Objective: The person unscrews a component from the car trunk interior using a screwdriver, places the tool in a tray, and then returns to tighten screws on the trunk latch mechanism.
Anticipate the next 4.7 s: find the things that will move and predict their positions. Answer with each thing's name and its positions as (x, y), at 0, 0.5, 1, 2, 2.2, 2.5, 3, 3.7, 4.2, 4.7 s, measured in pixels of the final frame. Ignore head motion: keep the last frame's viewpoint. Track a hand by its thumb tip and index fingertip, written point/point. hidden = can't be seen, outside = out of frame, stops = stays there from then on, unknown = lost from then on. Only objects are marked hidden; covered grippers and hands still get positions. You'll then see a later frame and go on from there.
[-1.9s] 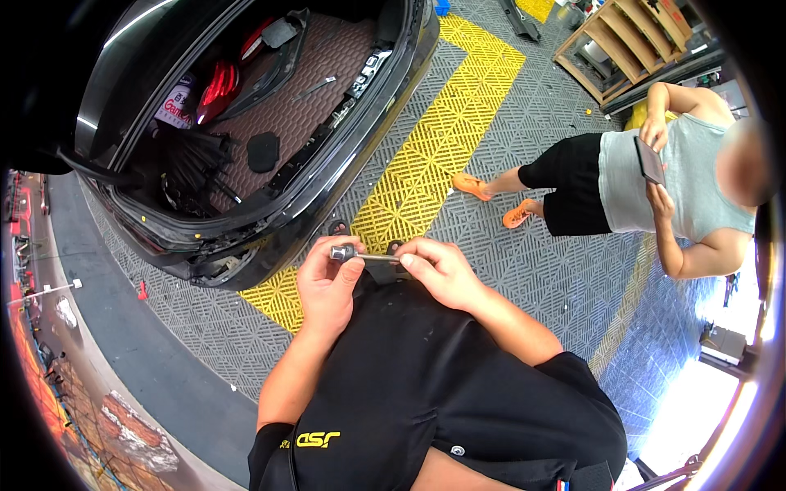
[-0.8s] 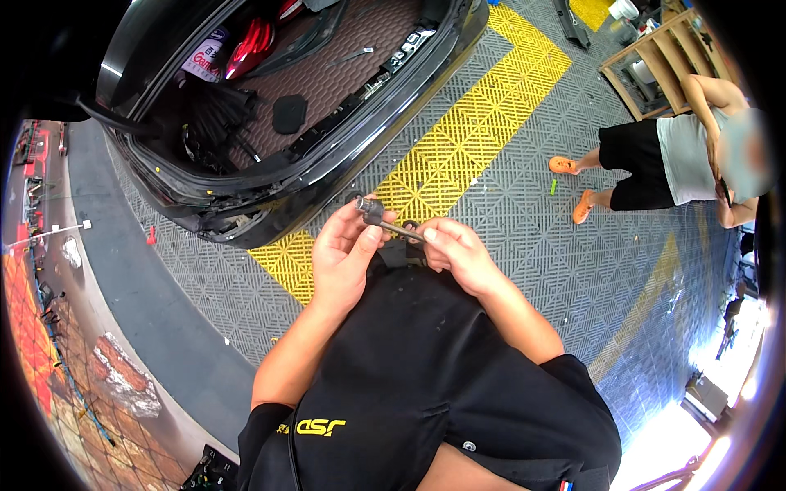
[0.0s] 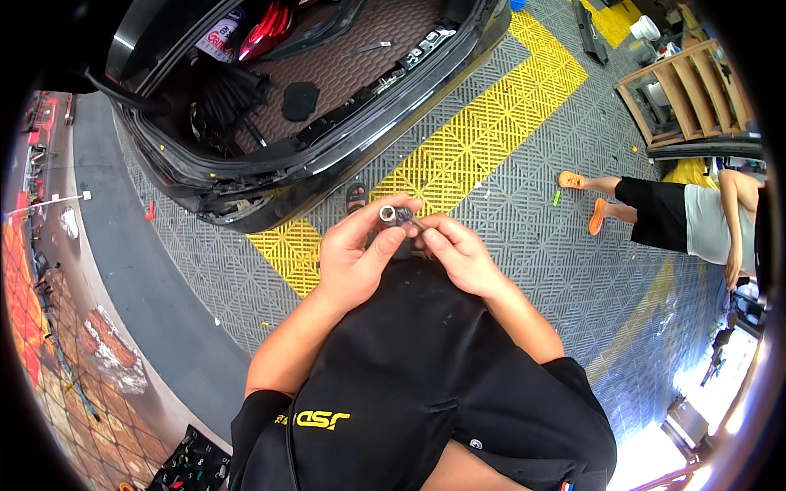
metal socket extension bar with swivel socket: (410, 221) (411, 216) (405, 209) (360, 306) (341, 348) (302, 406) (308, 441) (315, 430) (319, 397) (313, 396)
left hand: (400, 235)/(403, 193) (403, 233)/(398, 190) (373, 211)/(382, 176) (338, 291)/(346, 284) (335, 354)/(336, 336) (285, 414)/(279, 393) (299, 451)/(293, 437) (316, 433)/(313, 426) (323, 398)/(322, 390) (314, 399)/(314, 389)
right hand: (426, 235)/(412, 233) (427, 229)/(415, 220) (439, 232)/(422, 241) (383, 328)/(381, 306) (343, 352)/(345, 342) (334, 415)/(318, 398) (294, 436)/(290, 435) (282, 411)/(282, 408) (283, 374)/(282, 374) (289, 372)/(288, 373)

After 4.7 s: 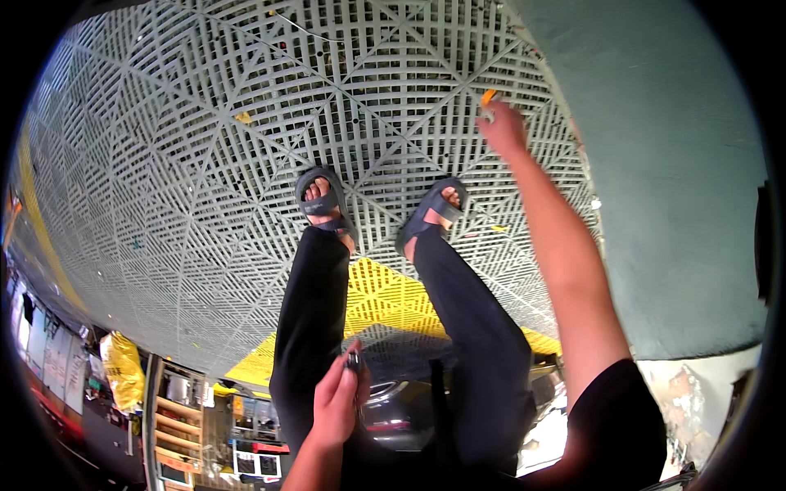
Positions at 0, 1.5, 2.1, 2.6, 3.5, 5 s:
metal socket extension bar with swivel socket: (355, 368) hidden outside outside outside outside
roll of yellow tape: (488, 98) hidden outside outside outside outside

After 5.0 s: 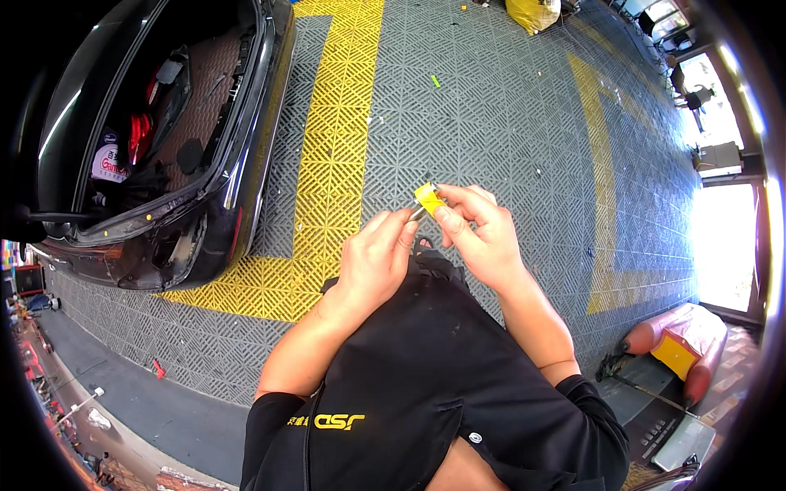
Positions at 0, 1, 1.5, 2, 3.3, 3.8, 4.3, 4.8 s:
metal socket extension bar with swivel socket: (416, 214) (402, 216) (400, 222) (388, 205) (347, 78) (364, 61) (338, 58) (362, 46)
roll of yellow tape: (452, 216) (444, 225) (441, 210) (418, 202) (385, 65) (376, 37) (361, 44) (376, 25)
left hand: (413, 225)/(411, 214) (393, 229)/(400, 194) (394, 231)/(404, 202) (385, 211)/(383, 206) (347, 81)/(342, 79) (355, 58)/(378, 68) (342, 63)/(333, 63) (357, 43)/(373, 57)
right hand: (438, 215)/(436, 193) (422, 222)/(429, 184) (426, 221)/(417, 179) (397, 199)/(401, 190) (375, 73)/(364, 58) (364, 50)/(347, 46) (357, 46)/(342, 36) (376, 36)/(350, 28)

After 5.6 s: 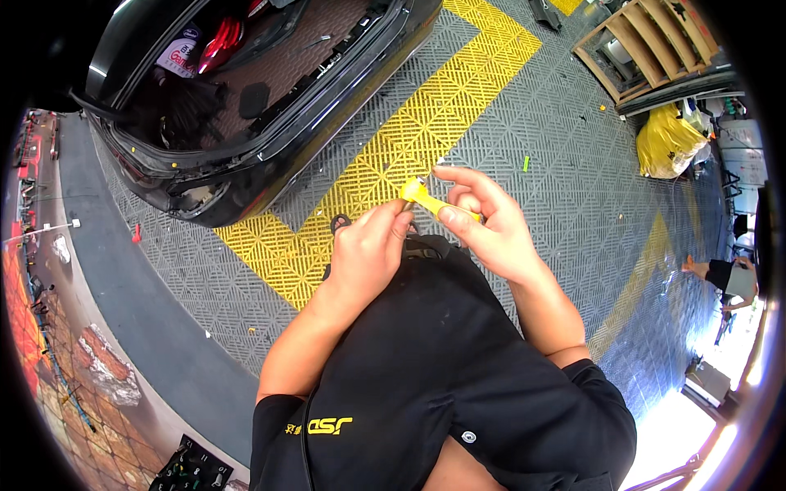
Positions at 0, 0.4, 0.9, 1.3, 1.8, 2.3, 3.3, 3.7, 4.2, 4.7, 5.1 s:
metal socket extension bar with swivel socket: (404, 206) (415, 231) (408, 229) (406, 232) (418, 245) (402, 226) (403, 273) (413, 224) (423, 250) (408, 227) (401, 233)
roll of yellow tape: (462, 215) (451, 218) (457, 235) (453, 235) (454, 239) (444, 233) (456, 237) (450, 225) (453, 230) (449, 229) (446, 220)
left hand: (408, 215)/(404, 203) (411, 238)/(424, 248) (405, 236)/(402, 224) (407, 242)/(407, 237) (421, 254)/(422, 252) (403, 232)/(396, 228) (406, 242)/(417, 275) (412, 231)/(407, 219) (415, 251)/(430, 275) (407, 227)/(400, 214) (401, 236)/(406, 236)
right hand: (444, 211)/(436, 179) (438, 228)/(428, 181) (430, 236)/(437, 212) (442, 243)/(431, 195) (430, 243)/(429, 215) (436, 237)/(433, 190) (439, 251)/(419, 217) (428, 225)/(419, 199) (440, 244)/(423, 195) (418, 237)/(428, 209) (432, 235)/(416, 197)

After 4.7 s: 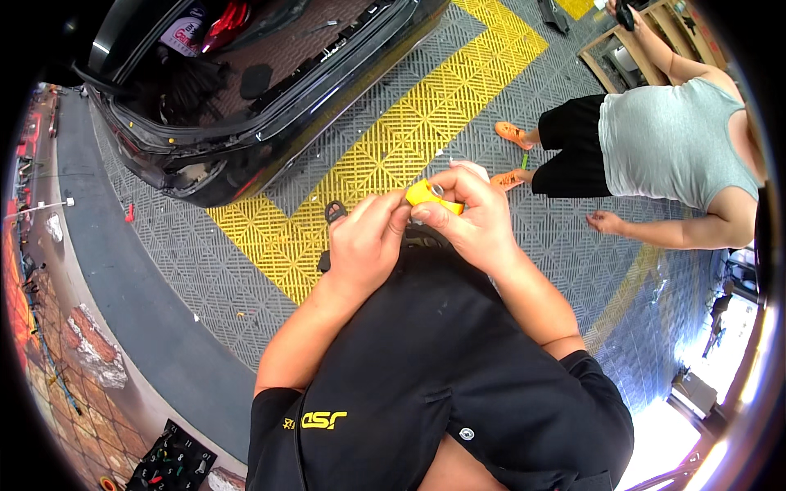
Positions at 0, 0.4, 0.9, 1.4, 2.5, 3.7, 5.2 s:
metal socket extension bar with swivel socket: (405, 204) (398, 210) (406, 198) (404, 204) (391, 226) (249, 127) (224, 69)
roll of yellow tape: (448, 207) (446, 198) (441, 194) (444, 192) (437, 226) (263, 112) (309, 17)
left hand: (404, 204)/(398, 191) (398, 213)/(402, 214) (411, 207)/(405, 201) (406, 209)/(401, 180) (382, 218)/(398, 217) (243, 103)/(263, 111) (175, 97)/(194, 88)
right hand: (416, 214)/(427, 187) (431, 212)/(416, 173) (412, 199)/(425, 184) (430, 208)/(423, 172) (410, 244)/(400, 189) (268, 116)/(281, 98) (322, 26)/(313, 19)

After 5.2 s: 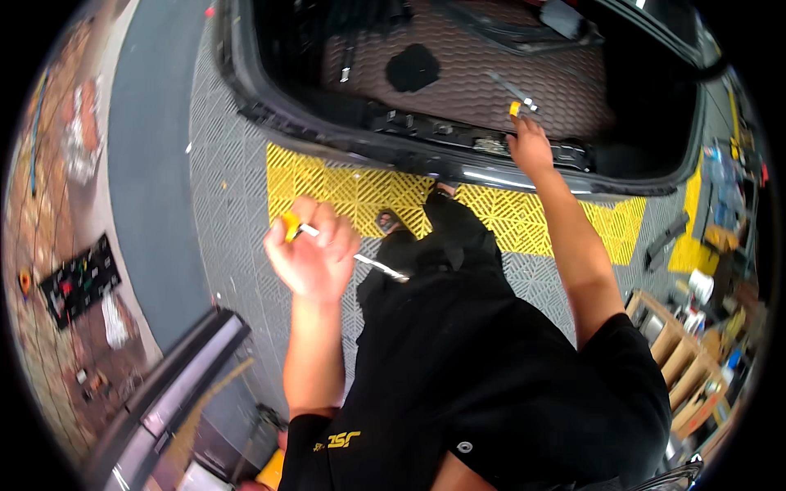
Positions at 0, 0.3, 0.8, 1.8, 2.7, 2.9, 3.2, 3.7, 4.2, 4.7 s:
metal socket extension bar with swivel socket: (350, 253) (358, 319) (339, 425) (418, 252) (434, 99) (434, 102) (432, 103) (426, 115) stops
roll of yellow tape: (515, 109) (433, 152) (433, 152) hidden hidden hidden hidden hidden hidden hidden
left hand: (272, 220)/(302, 227) (286, 286)/(322, 293) (284, 383)/(328, 397) (394, 232)/(403, 242) (396, 124)/(396, 121) stops
right hand: (511, 136)/(514, 116) (392, 218)/(377, 203) (342, 395)/(323, 384) (419, 253)/(415, 238) (437, 88)/(436, 80) (436, 89)/(434, 82) (431, 90)/(430, 83) (422, 114)/(421, 108) (420, 116)/(423, 112) (421, 109)/(424, 113)

